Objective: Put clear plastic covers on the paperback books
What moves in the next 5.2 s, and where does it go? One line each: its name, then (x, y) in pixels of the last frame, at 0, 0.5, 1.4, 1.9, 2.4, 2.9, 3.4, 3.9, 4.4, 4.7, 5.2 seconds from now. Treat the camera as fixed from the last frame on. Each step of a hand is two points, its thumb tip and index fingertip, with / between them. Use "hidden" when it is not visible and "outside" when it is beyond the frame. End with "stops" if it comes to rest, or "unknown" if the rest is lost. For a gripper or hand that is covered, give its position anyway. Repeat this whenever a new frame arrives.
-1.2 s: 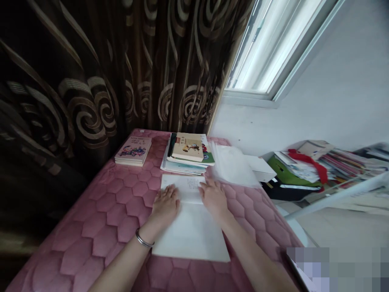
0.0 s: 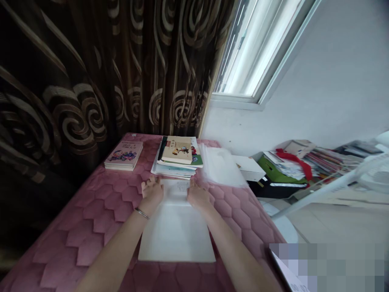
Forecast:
beige illustrated paperback book: (177, 217) (177, 218) (178, 220) (177, 220) (175, 216) (169, 224) (167, 236) stops
left hand: (161, 185)/(159, 179) (161, 200)/(158, 193) (161, 202)/(157, 196) (160, 201)/(157, 196) (185, 271)/(194, 240) (176, 271)/(184, 253) (182, 223)/(178, 209) (197, 222)/(190, 206) stops
right hand: (191, 190)/(191, 179) (189, 189)/(191, 179) (161, 187)/(151, 181) (161, 189)/(153, 185) (168, 193)/(165, 190) (163, 201)/(162, 196) (173, 194)/(166, 193) (193, 202)/(199, 202) (191, 195)/(197, 196) (191, 194)/(198, 197) (190, 200)/(197, 199)

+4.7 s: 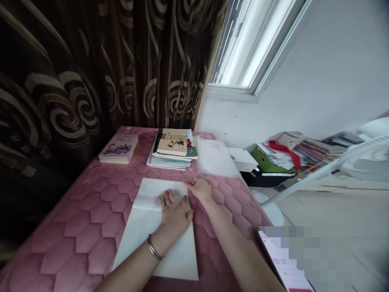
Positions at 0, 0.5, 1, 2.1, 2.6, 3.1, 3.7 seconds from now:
beige illustrated paperback book: (159, 223) (160, 224) (162, 223) (163, 210) (168, 197) (166, 196) (166, 213)
clear plastic book cover: hidden hidden (155, 280) (155, 267) (165, 244) (165, 247) (213, 220)
left hand: (192, 211)/(185, 196) (192, 210)/(184, 197) (138, 197)/(142, 195) (148, 177)/(142, 175) (151, 175)/(150, 176) (147, 175)/(146, 176) (146, 240)/(143, 247)
right hand: (186, 185)/(192, 187) (184, 191)/(191, 189) (185, 195)/(191, 193) (186, 181)/(187, 187) (190, 173)/(188, 177) (186, 199)/(187, 194) (187, 182)/(188, 181)

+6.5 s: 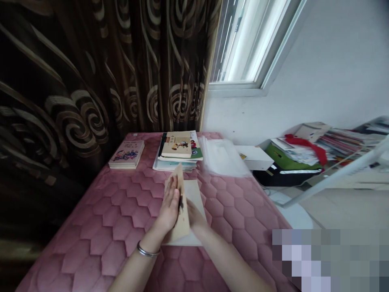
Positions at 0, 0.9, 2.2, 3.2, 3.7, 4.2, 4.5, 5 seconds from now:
beige illustrated paperback book: (182, 208) (186, 211) (185, 211) (172, 200) (179, 187) (177, 208) (179, 209) (179, 212)
left hand: (178, 190)/(176, 178) (203, 215)/(197, 196) (171, 194)/(170, 195) (159, 185)/(158, 188) (165, 184)/(167, 183) unknown
right hand: (181, 196)/(171, 194) (200, 192)/(195, 187) (201, 195)/(196, 186) (184, 196)/(183, 199) (193, 193)/(192, 184) (195, 226)/(182, 218) (196, 232)/(183, 223) (206, 239)/(192, 227)

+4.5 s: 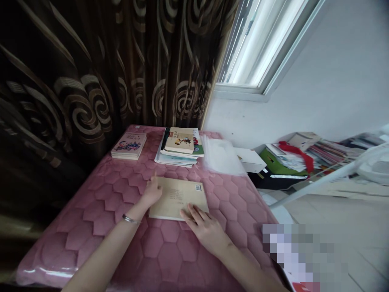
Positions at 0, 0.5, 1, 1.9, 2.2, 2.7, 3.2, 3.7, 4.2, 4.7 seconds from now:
clear plastic book cover: hidden hidden hidden (180, 172) (176, 164) (178, 162) (180, 167) stops
left hand: (164, 187)/(162, 174) (176, 213)/(177, 194) (162, 219)/(168, 199) (157, 210)/(151, 190) (159, 211)/(153, 192) (160, 210)/(154, 190) (160, 209)/(153, 190) (160, 218)/(164, 205) (157, 200)/(161, 200) (173, 228)/(178, 219)
right hand: (194, 220)/(182, 212) (202, 227)/(190, 215) (209, 224)/(195, 218) (207, 188)/(201, 192) (196, 151)/(193, 153) (196, 149)/(193, 150) (198, 218)/(192, 207) (204, 220)/(195, 214) (206, 206)/(201, 206) (206, 187)/(205, 191)

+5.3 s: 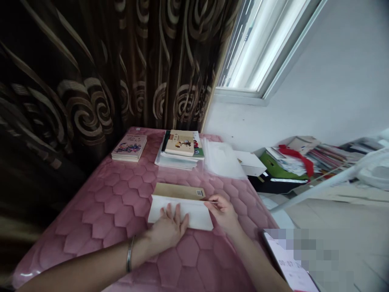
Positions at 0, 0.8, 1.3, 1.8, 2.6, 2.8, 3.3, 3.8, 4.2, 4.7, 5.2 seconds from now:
beige illustrated paperback book: (180, 206) (179, 225) (180, 221) (181, 221) (180, 220) (180, 219) (179, 218) stops
clear plastic book cover: (179, 172) (179, 188) (181, 180) (183, 181) (178, 180) (179, 179) (176, 177) (176, 177) (177, 175) stops
left hand: (179, 227)/(188, 216) (155, 205)/(152, 199) (157, 190)/(158, 191) (165, 175)/(160, 176) (158, 174)/(159, 175) (159, 175)/(159, 176) (166, 187)/(163, 177) (167, 184)/(161, 177) stops
right hand: (206, 202)/(207, 205) (208, 202)/(210, 197) (161, 207)/(160, 191) (162, 208)/(161, 192) (160, 212)/(159, 198) (160, 210)/(159, 197) (163, 207)/(161, 195) (200, 189)/(206, 197) (197, 186)/(204, 193) (198, 188)/(205, 188) (204, 185)/(206, 184)

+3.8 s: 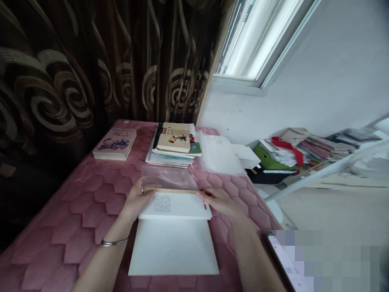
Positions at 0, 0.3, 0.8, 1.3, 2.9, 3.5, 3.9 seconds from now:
right hand: (197, 192)/(204, 201) (193, 188)/(201, 196) (195, 191)/(203, 190) (202, 188)/(204, 186) (197, 196)/(200, 194) (196, 193)/(202, 197) (196, 193)/(203, 199)

